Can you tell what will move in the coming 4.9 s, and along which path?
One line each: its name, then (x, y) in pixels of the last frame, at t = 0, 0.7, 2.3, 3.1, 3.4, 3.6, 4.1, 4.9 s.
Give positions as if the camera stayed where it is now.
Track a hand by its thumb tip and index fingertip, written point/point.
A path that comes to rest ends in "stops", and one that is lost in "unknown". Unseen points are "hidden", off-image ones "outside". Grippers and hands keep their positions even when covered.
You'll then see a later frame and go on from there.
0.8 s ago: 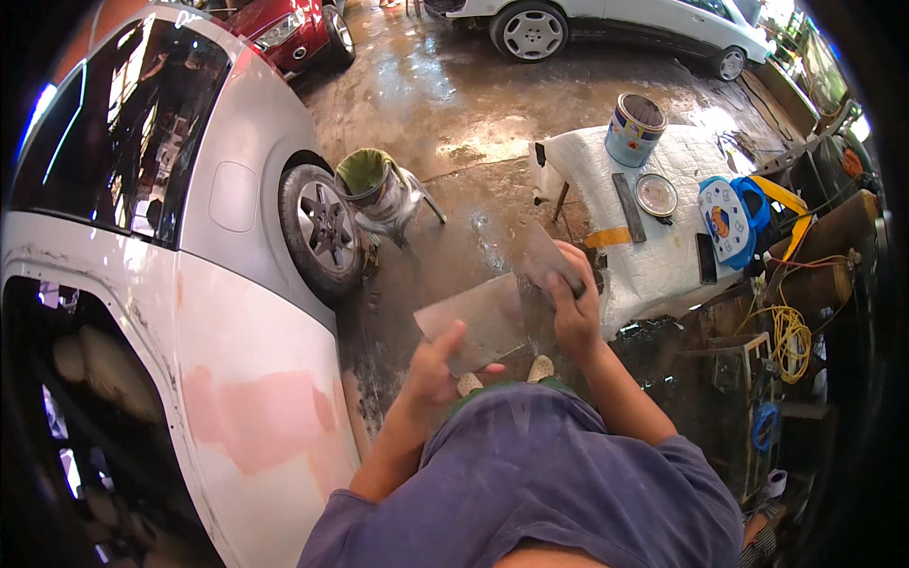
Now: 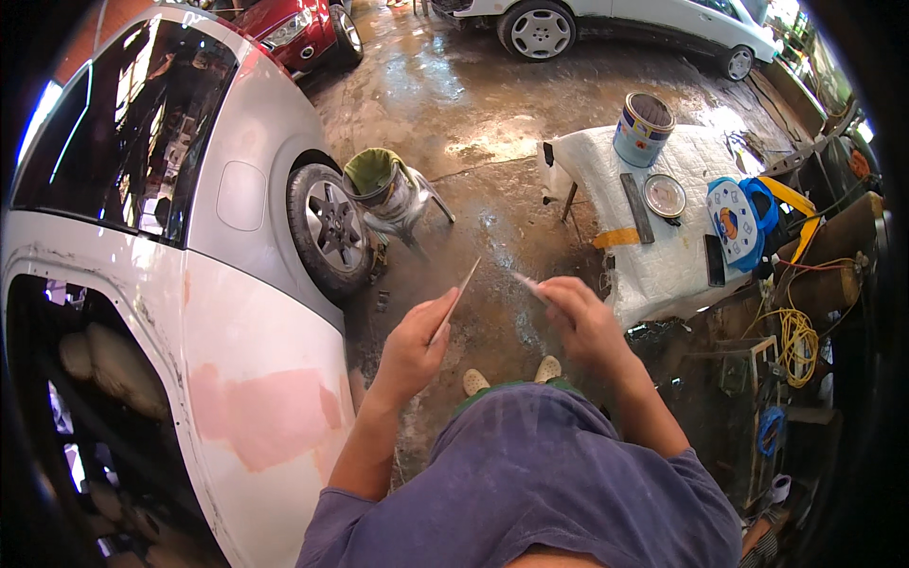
plain metal putty spreader: (457, 298) (457, 316) (451, 267) (398, 290) (412, 308) (388, 346) (420, 343) (465, 337)
metal putty spreader with dark grip edge: (533, 288) (566, 266) (560, 280) (549, 196) (579, 276) (582, 339) (494, 287) (426, 331)
left hand: (446, 327)/(454, 297) (443, 319)/(456, 306) (437, 289)/(455, 262) (386, 320)/(393, 292) (417, 328)/(410, 305) (393, 353)/(349, 326) (513, 325)/(511, 303) (439, 349)/(447, 340)
right hand: (550, 317)/(543, 291) (579, 247)/(581, 233) (576, 288)/(571, 264) (582, 219)/(578, 195) (607, 267)/(612, 255) (594, 332)/(601, 328) (523, 293)/(514, 285) (439, 2)/outside

